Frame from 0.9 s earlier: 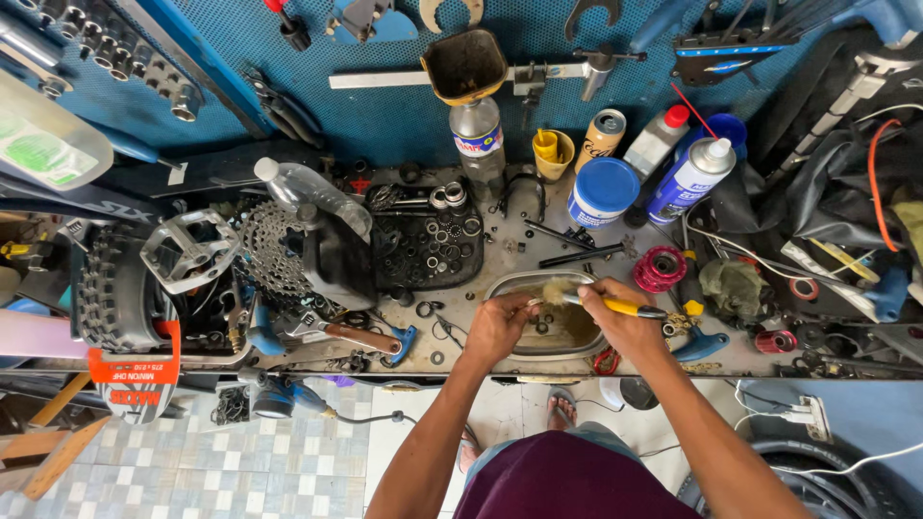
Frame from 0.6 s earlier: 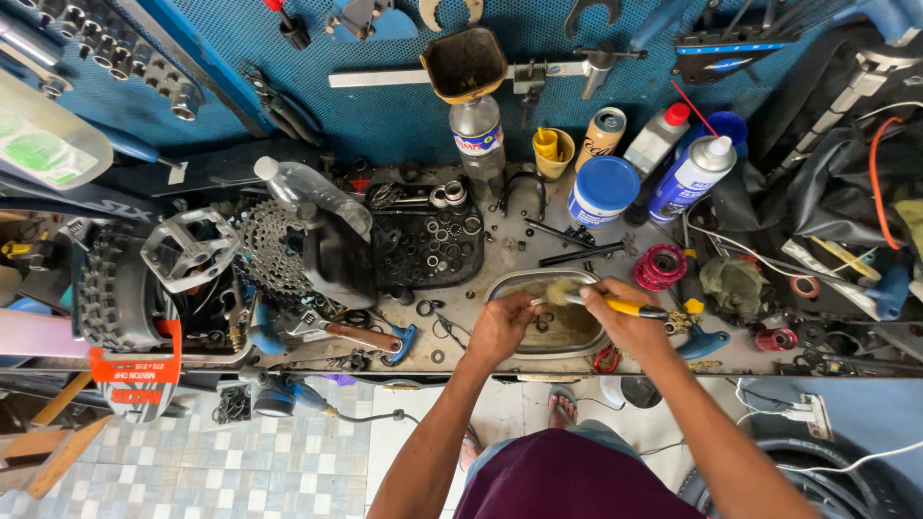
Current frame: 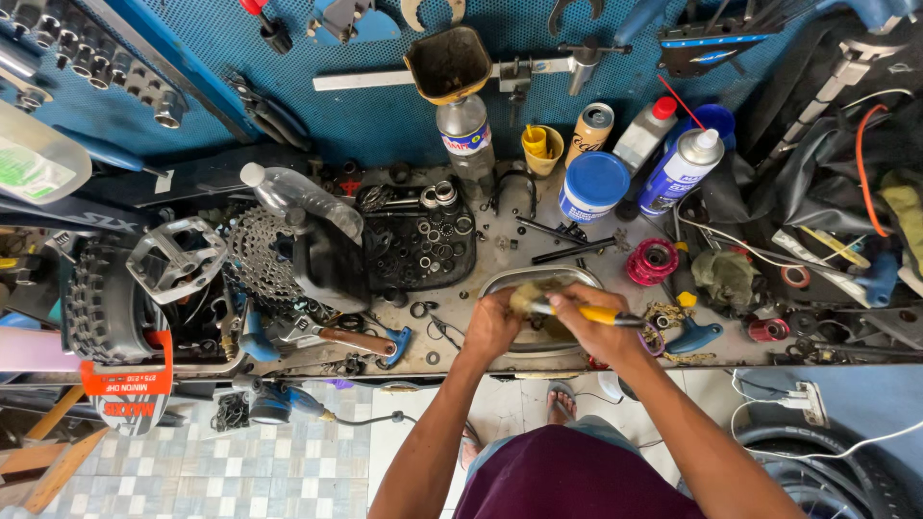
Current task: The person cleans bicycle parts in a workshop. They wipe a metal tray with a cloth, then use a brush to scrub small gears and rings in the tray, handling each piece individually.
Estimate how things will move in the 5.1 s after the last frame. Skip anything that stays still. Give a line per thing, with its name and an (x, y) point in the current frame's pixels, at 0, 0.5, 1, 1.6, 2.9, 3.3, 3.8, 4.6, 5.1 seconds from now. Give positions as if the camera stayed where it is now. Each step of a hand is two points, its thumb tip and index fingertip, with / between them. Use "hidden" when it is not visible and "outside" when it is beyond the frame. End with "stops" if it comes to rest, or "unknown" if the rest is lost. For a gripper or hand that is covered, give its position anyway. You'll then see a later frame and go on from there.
yellow-handled brush: (574, 310) (597, 302) (594, 309) (580, 324) (589, 319) (608, 305) (599, 314) (588, 307) (599, 303)
left hand: (521, 310)/(525, 292) (532, 310)/(528, 302) (533, 312)/(536, 304) (527, 312)/(526, 291) (529, 315)/(534, 303) (534, 315)/(528, 309) (541, 313)/(542, 308) (529, 308)/(533, 293) (529, 305)/(528, 294)
right hand: (559, 302)/(560, 305) (576, 292)/(581, 298) (576, 300)/(583, 305) (563, 314)/(563, 307) (568, 317)/(568, 313) (587, 300)/(591, 302) (581, 308)/(584, 308) (568, 296)/(570, 303) (577, 290)/(578, 304)

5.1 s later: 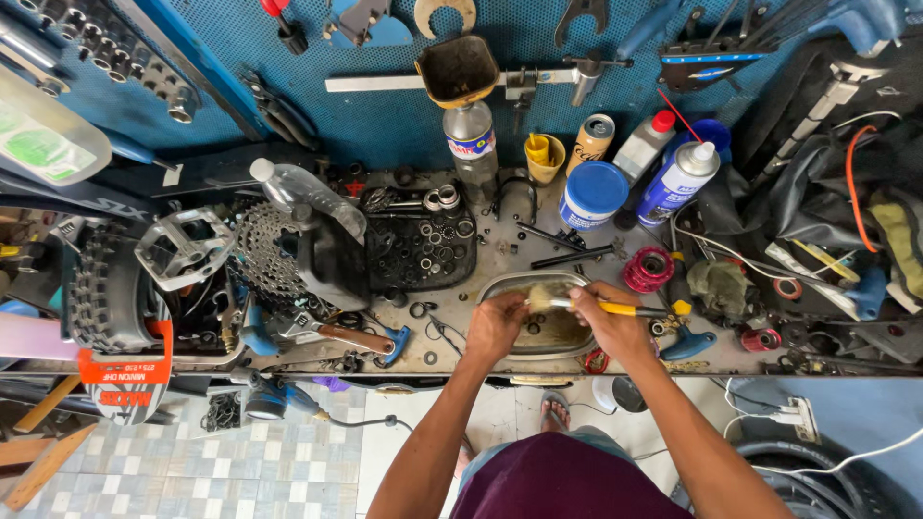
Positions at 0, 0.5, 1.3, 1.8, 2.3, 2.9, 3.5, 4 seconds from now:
yellow-handled brush: (596, 306) (603, 319) (599, 310) (574, 310) (576, 321) (615, 319) (600, 274) (589, 310)
small metal bearing ring: hidden (530, 305) (520, 294) hidden hidden hidden (524, 286) (527, 300)
left hand: (527, 308)/(526, 297) (530, 311)/(526, 305) (523, 301)/(528, 300) (518, 301)/(524, 293) (517, 298)/(522, 295) (549, 306)/(547, 295) (530, 298)/(520, 272) (522, 308)/(520, 283)
right hand: (575, 293)/(575, 307) (586, 315)/(592, 308) (581, 302)/(584, 303) (559, 300)/(556, 305) (561, 313)/(565, 313) (592, 309)/(587, 308) (577, 267)/(578, 282) (571, 299)/(571, 308)

